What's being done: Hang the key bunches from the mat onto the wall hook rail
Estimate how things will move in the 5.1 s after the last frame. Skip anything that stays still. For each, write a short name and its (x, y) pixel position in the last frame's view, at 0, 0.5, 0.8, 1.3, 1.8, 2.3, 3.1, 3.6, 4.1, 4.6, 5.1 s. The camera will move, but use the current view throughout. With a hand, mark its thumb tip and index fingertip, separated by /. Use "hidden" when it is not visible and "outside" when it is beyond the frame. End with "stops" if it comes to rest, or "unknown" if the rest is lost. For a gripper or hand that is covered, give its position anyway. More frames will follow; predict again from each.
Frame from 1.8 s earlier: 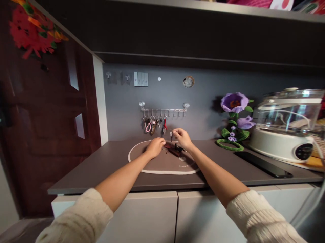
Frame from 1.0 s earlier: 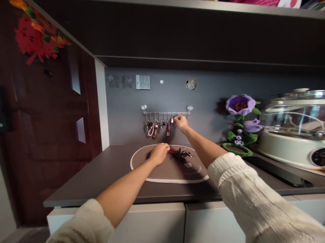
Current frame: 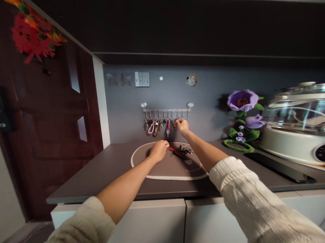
key bunch with brown leather strap: (180, 153) (180, 153) (180, 153) (180, 153) (180, 153) (176, 145) (171, 144) (170, 143) (170, 146) (178, 144) (185, 146)
left hand: (167, 145)/(169, 147) (169, 145)/(171, 147) (173, 144)/(175, 146) (178, 153)/(181, 153) (179, 157)/(180, 154) (177, 145)/(177, 143) (168, 133)/(167, 135) (167, 132)/(166, 133) (165, 131)/(165, 132) (163, 134)/(163, 135) (178, 144)/(176, 147)
right hand: (177, 121)/(174, 122) (181, 129)/(179, 129) (183, 140)/(182, 139) (189, 145)/(186, 144) (188, 146)/(186, 146) (187, 147)/(185, 146) (181, 148)/(180, 149) (178, 150)/(173, 146) (176, 154)/(173, 150) (183, 142)/(182, 142) (190, 135)/(187, 137)

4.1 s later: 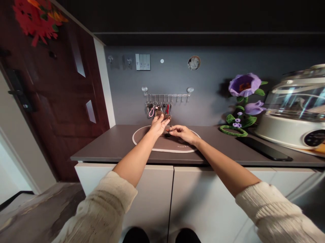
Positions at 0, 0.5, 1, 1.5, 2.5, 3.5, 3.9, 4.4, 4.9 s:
key bunch with brown leather strap: (167, 127) (175, 125) (181, 127) (183, 129) (176, 128) (178, 108) (176, 109) (177, 111) (176, 112)
left hand: (164, 114)/(163, 114) (162, 116)/(161, 117) (175, 126)/(172, 128) (175, 122)/(175, 120) (176, 121)/(175, 122) (172, 122)/(172, 127) stops
right hand: (171, 133)/(169, 130) (179, 123)/(178, 124) (185, 117)/(183, 120) (183, 119)/(180, 121) (179, 123)/(179, 124) (181, 103)/(181, 103) (180, 105)/(179, 104) (180, 106)/(181, 107) (183, 111)/(183, 111)

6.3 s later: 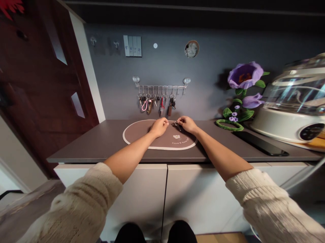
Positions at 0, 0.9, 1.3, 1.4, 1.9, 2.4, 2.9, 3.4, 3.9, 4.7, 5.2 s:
dark and silver key bunch: (177, 126) (180, 119) (181, 114) (181, 113) (182, 106) (181, 99) (179, 100) (178, 101) stops
left hand: (167, 124)/(168, 124) (166, 121)/(167, 123) (165, 120)/(167, 122) (165, 120)/(167, 122) (165, 120)/(167, 122) (165, 120)/(167, 122) (165, 120)/(166, 122) (165, 120)/(166, 122) (163, 119)/(165, 122) (161, 120)/(162, 121) (161, 122)/(162, 123)
right hand: (177, 122)/(178, 123) (181, 112)/(181, 115) (184, 107)/(184, 110) (184, 106)/(184, 108) (184, 99)/(184, 102) (183, 93)/(183, 95) (182, 92)/(182, 94) (181, 95)/(180, 96) (181, 97)/(180, 98) (172, 120)/(172, 121) (168, 124)/(168, 125)

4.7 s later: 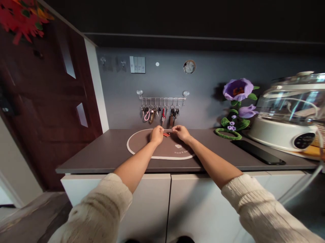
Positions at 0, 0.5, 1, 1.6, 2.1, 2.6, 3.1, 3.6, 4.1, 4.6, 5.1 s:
keys with small orange-red tag: (167, 135) (166, 134) (167, 133) (171, 127) (181, 123) (188, 111) (186, 109) (185, 112) (183, 111) stops
left hand: (162, 130)/(164, 131) (162, 131)/(164, 132) (162, 130)/(164, 131) (162, 128)/(164, 128) (166, 130)/(168, 130) (168, 130)/(169, 132) (168, 130)/(169, 132) (167, 130)/(168, 132) (165, 128)/(161, 120) (152, 144)/(138, 121) (147, 131)/(138, 118)
right hand: (173, 130)/(172, 130) (169, 133)/(169, 135) (169, 131)/(169, 132) (172, 123)/(171, 123) (181, 117)/(179, 119) (187, 106)/(187, 108) (185, 105)/(185, 106) (185, 109)/(185, 110) (181, 116)/(183, 112) (171, 140)/(183, 120) (174, 130)/(180, 117)

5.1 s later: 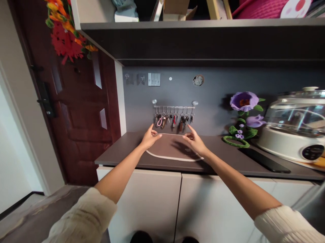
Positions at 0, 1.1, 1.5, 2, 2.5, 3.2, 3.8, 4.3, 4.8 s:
key bunch with pink loop strap: (159, 122) (165, 122) (163, 118) (162, 107) (156, 144) stops
key bunch with brown leather strap: (181, 124) (186, 116) (187, 114) (188, 118) (189, 143) (195, 147) stops
dark and silver key bunch: (186, 120) (190, 114) (191, 111) (189, 112) (186, 141) stops
keys with small orange-red tag: (191, 119) (194, 113) (195, 111) hidden hidden hidden hidden hidden hidden
key bunch with red fob: (174, 122) (174, 122) (174, 122) (174, 122) (174, 122) (175, 119) (177, 135) (172, 144) (174, 142)
key bunch with tan fob: (164, 122) (168, 119) (168, 116) (172, 110) (165, 141) (165, 143) stops
black-headed key bunch: (156, 118) (159, 118) (157, 113) (161, 103) hidden hidden hidden hidden hidden
small black and silver key bunch: (171, 118) (171, 118) (171, 118) (171, 118) (171, 118) (176, 115) (174, 131) hidden hidden
left hand: (161, 135)/(153, 124) (169, 116)/(162, 115) (166, 113)/(159, 112) (169, 107)/(164, 103) (167, 140)/(166, 137) (169, 147)/(170, 139) (162, 133)/(162, 131) (168, 137)/(162, 136) (153, 129)/(154, 142)

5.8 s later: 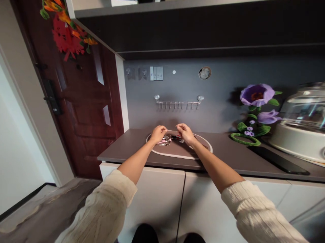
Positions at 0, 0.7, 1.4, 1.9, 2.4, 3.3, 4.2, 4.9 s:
key bunch with pink loop strap: (162, 142) (164, 139) (166, 136) (163, 137) (167, 136) (174, 135) (170, 120) (160, 114)
left hand: (166, 130)/(167, 132) (170, 138)/(172, 139) (168, 132)/(168, 133) (165, 127)/(165, 127) (167, 127)/(167, 126) (169, 128)/(169, 130) (157, 120)/(158, 124) (154, 122)/(154, 125)
right hand: (178, 127)/(177, 128) (178, 133)/(176, 133) (178, 134)/(175, 134) (172, 132)/(171, 131) (171, 129)/(170, 130) (173, 126)/(173, 128) (169, 114)/(170, 116) (161, 108)/(160, 109)

